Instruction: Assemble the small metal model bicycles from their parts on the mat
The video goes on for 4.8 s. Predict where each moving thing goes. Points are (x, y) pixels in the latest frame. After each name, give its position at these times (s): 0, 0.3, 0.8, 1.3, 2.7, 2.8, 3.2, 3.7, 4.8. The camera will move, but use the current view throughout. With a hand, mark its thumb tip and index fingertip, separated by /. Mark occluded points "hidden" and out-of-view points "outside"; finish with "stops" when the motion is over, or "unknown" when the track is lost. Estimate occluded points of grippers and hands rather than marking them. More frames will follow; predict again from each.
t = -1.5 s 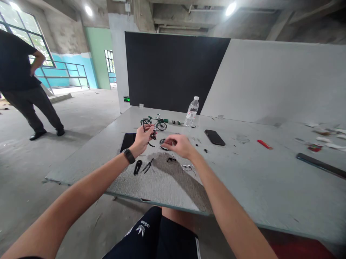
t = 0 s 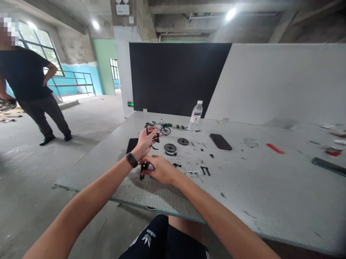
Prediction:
black model chain guard: (144, 170) (159, 139) (163, 138) (163, 139) (161, 139) stops
left hand: (159, 128)/(157, 129) (159, 128)/(157, 128) (164, 133)/(162, 133) (165, 133)/(163, 133) (168, 144)/(166, 134) (168, 143)/(166, 133) (169, 141)/(167, 135) (168, 141)/(165, 135) (167, 139)/(162, 132)
right hand: (141, 175)/(138, 166) (159, 138)/(164, 133) (162, 137)/(165, 133) (163, 136)/(165, 133) (165, 137)/(167, 135) (164, 138)/(168, 136) (165, 137)/(168, 136) (165, 138)/(167, 135) (165, 138)/(166, 138)

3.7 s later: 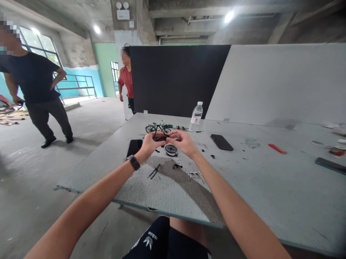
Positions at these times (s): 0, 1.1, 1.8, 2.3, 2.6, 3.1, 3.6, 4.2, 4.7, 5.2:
left hand: (169, 142)/(166, 136) (168, 139)/(163, 133) (170, 141)/(168, 137) (170, 141)/(168, 137) (170, 140)/(166, 135) (166, 136)/(162, 133) (166, 135)/(161, 133) (169, 141)/(164, 134) (169, 144)/(164, 132) (171, 144)/(169, 140)
right hand: (166, 139)/(168, 136) (166, 139)/(167, 139) (168, 140)/(167, 139) (169, 139)/(167, 138) (167, 140)/(164, 139) (164, 140)/(166, 143) (168, 135)/(168, 134) (168, 137)/(167, 136) stops

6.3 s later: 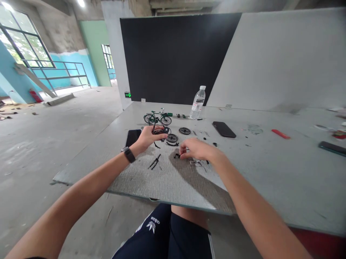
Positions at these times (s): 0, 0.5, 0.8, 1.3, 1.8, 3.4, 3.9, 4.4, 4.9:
black model bicycle frame: (158, 131) (159, 132) (161, 134) (163, 135) (164, 136) (168, 132) (165, 133) (165, 134) (166, 137)
black model chain guard: (162, 132) (162, 133) (164, 135) (165, 137) (166, 137) (170, 134) (167, 134) (166, 137) (166, 140)
small pedal crank: (176, 155) (176, 134) (176, 131) (173, 133) (171, 134) (174, 132) (172, 132) (171, 134) hidden
left hand: (169, 135)/(165, 129) (170, 136)/(167, 131) (174, 139)/(171, 136) (174, 141)/(172, 138) (174, 142)/(173, 139) (170, 137)/(172, 129) (170, 136)/(170, 130) (171, 140)/(171, 135) (174, 144)/(173, 141)
right hand: (182, 157)/(183, 157) (174, 134)/(175, 134) (174, 131)/(174, 129) (172, 131)/(173, 131) (171, 133)/(172, 133) (175, 128)/(177, 137) (173, 128)/(177, 132) (173, 133)/(173, 133) (173, 136)/(168, 137)

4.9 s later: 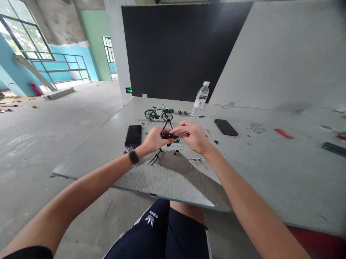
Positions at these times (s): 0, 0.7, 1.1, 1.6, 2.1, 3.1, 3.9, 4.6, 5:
black model bicycle frame: (167, 133) (167, 133) (168, 134) (167, 133) (166, 134) (163, 131) (164, 131) (163, 132) (160, 130)
left hand: (175, 140)/(174, 137) (176, 142)/(175, 139) (175, 145)/(174, 142) (175, 142)/(176, 138) (176, 142)/(177, 139) (174, 135)/(174, 133) (174, 137)/(174, 135) (176, 135)/(174, 136) (172, 133)/(169, 133)
right hand: (174, 132)/(169, 133) (175, 133)/(171, 138) (175, 135)/(172, 142) (173, 131)/(177, 132) (175, 133)/(176, 134) (176, 131)/(170, 130) (175, 129)/(173, 127) (172, 130)/(172, 128) (181, 126)/(185, 129)

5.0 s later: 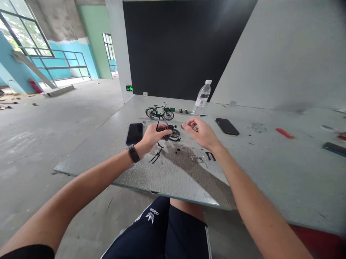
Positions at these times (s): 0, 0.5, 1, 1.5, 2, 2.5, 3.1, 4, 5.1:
right hand: (182, 124)/(186, 127) (181, 140)/(181, 143) (195, 144)/(195, 145) (196, 146)/(195, 148) (194, 144)/(195, 147) (195, 141)/(194, 143) (194, 144)/(194, 146) (192, 142)/(192, 144) (188, 144)/(198, 147)

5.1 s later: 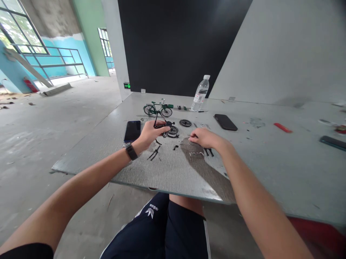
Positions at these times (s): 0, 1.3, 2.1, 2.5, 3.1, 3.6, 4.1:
left hand: (172, 127)/(169, 129) (171, 126)/(167, 128) (171, 126)/(167, 128) (171, 126)/(167, 127) (171, 126)/(167, 128) (166, 124)/(163, 123) (167, 128)/(166, 126)
right hand: (187, 140)/(196, 143) (168, 142)/(166, 145) (169, 142)/(167, 143) (170, 142)/(168, 145) (171, 142)/(169, 145) (170, 135)/(166, 136) (173, 128)/(170, 130)

